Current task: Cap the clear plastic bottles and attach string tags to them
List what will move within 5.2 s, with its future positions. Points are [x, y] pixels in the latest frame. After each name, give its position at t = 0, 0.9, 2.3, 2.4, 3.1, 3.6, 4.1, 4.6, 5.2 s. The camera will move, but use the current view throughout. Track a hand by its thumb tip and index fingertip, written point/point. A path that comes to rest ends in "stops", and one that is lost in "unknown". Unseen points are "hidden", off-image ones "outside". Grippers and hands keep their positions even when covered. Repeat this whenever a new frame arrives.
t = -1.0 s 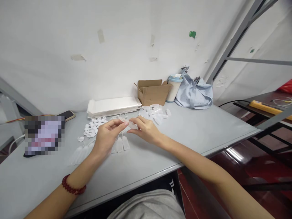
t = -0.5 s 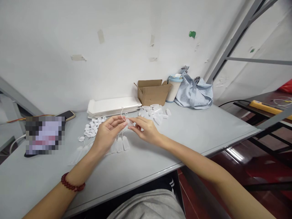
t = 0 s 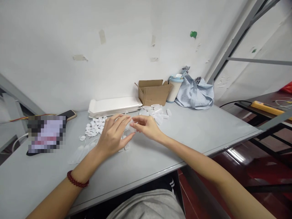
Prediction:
clear plastic bottle: [130, 125] [132, 138] [132, 142] stops
clear plastic bottle: hidden hidden hidden hidden hidden [147, 114] [143, 109] [130, 117] [130, 119]
white cap with string tag: [130, 121] [130, 131] [129, 134] [129, 134] [129, 134] [129, 134] [129, 134] [129, 134] hidden
white cap with string tag: hidden hidden hidden hidden [123, 121] [119, 117] [116, 113] [124, 115] [126, 116]
left hand: [131, 130]/[133, 119] [135, 142]/[132, 134] [113, 121]/[114, 122] [112, 121]/[113, 122] [121, 123]/[124, 125] [119, 117]/[120, 118] [116, 111]/[114, 111] [124, 115]/[123, 115] [125, 119]/[128, 117]
right hand: [130, 124]/[129, 120] [132, 135]/[132, 135] [149, 117]/[145, 117] [150, 117]/[146, 117] [156, 119]/[149, 118] [153, 119]/[147, 118] [145, 111]/[145, 109] [133, 122]/[138, 120] [131, 124]/[129, 114]

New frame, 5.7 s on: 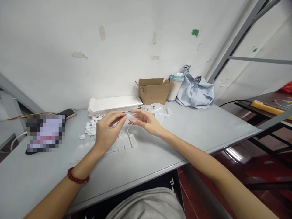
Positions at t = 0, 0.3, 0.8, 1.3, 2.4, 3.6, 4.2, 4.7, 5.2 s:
clear plastic bottle: [131, 117] [131, 119] [132, 121] [132, 117] [138, 129] [138, 139] stops
white cap with string tag: [127, 114] [127, 115] [128, 118] [127, 113] [135, 123] [135, 131] stops
left hand: [126, 117]/[128, 116] [127, 117]/[126, 115] [130, 120]/[127, 117] [129, 120]/[127, 118] [137, 133]/[137, 121] [138, 145]/[137, 136] [138, 139]/[135, 130] [117, 124]/[117, 122] [114, 116]/[116, 118]
right hand: [132, 121]/[131, 114] [131, 123]/[128, 116] [132, 124]/[130, 116] [132, 121]/[130, 114] [135, 124]/[134, 127] [138, 135]/[137, 137] [145, 124]/[142, 126] [150, 114]/[142, 111] [147, 114]/[145, 115]

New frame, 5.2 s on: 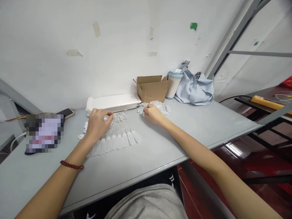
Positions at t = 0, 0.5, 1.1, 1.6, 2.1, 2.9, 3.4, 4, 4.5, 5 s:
clear plastic bottle: [145, 109] [146, 107] [129, 120] [130, 120] [129, 119] [131, 118] [140, 126] [140, 134] stops
white cap with string tag: [113, 114] [113, 112] [124, 116] [125, 115] [124, 115] [131, 113] [139, 117] [139, 123] [137, 126] [136, 126]
left hand: [113, 115]/[114, 117] [110, 112]/[111, 113] [124, 118]/[124, 116] [127, 119]/[127, 119] [128, 119]/[124, 117] [134, 126]/[133, 112] [142, 129]/[140, 120] [142, 138]/[142, 131] [141, 139]/[140, 131] [140, 138]/[138, 130]
right hand: [146, 112]/[144, 113] [148, 113]/[146, 110] [131, 124]/[128, 117] [131, 122]/[127, 116] [129, 125]/[127, 115] [131, 121]/[134, 116] [143, 106]/[141, 113] [141, 112]/[141, 117] [140, 120]/[139, 123] [138, 124]/[138, 127]

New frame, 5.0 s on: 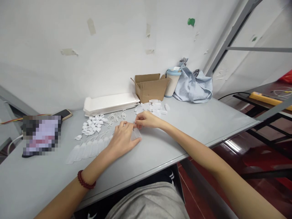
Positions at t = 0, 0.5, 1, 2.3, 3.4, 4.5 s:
clear plastic bottle: hidden hidden [157, 115] [133, 116] [131, 117] [132, 120]
white cap with string tag: hidden hidden [124, 118] [120, 113] [126, 116] [124, 116]
left hand: [139, 138]/[137, 129] [137, 130]/[133, 124] [118, 123]/[126, 121] [122, 113]/[117, 110] [126, 120]/[128, 115] [129, 117]/[129, 118]
right hand: [137, 123]/[136, 126] [138, 121]/[138, 124] [157, 116]/[160, 117] [133, 121]/[136, 119] [130, 124]/[128, 113] [129, 125]/[128, 116]

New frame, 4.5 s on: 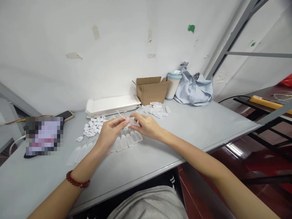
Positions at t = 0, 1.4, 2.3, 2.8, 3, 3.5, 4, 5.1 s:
clear plastic bottle: [133, 122] [140, 131] [142, 133] [143, 135] stops
clear plastic bottle: hidden hidden hidden hidden hidden [143, 113] [142, 111] [130, 121]
white cap with string tag: [125, 118] [140, 124] [140, 127] [139, 128] [139, 128] [139, 128] [139, 128] hidden
white cap with string tag: hidden hidden hidden hidden [124, 124] [115, 118] [113, 115] [125, 119]
left hand: [130, 119]/[130, 120] [142, 135]/[142, 126] [143, 135]/[141, 127] [119, 126]/[126, 125] [118, 129]/[127, 128] [114, 119]/[118, 116] [115, 118]/[113, 111] [126, 121]/[127, 120]
right hand: [130, 127]/[129, 118] [139, 130]/[141, 127] [148, 115]/[146, 116] [143, 116]/[136, 118] [142, 116]/[139, 118] [144, 116]/[140, 113] [142, 113]/[139, 111] [129, 125]/[127, 118]

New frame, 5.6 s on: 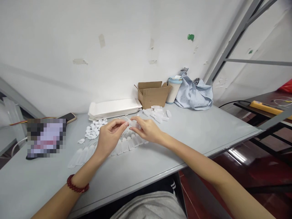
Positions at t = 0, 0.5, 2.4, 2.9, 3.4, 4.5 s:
clear plastic bottle: [132, 123] [132, 127] [150, 131] [149, 133] [149, 135] [147, 136]
white cap with string tag: [127, 122] [126, 123] hidden hidden hidden [145, 129]
left hand: [129, 123]/[128, 125] [131, 125]/[130, 128] [150, 136]/[150, 127] [149, 138]/[149, 130] [148, 139]/[147, 129] [124, 124]/[123, 125]

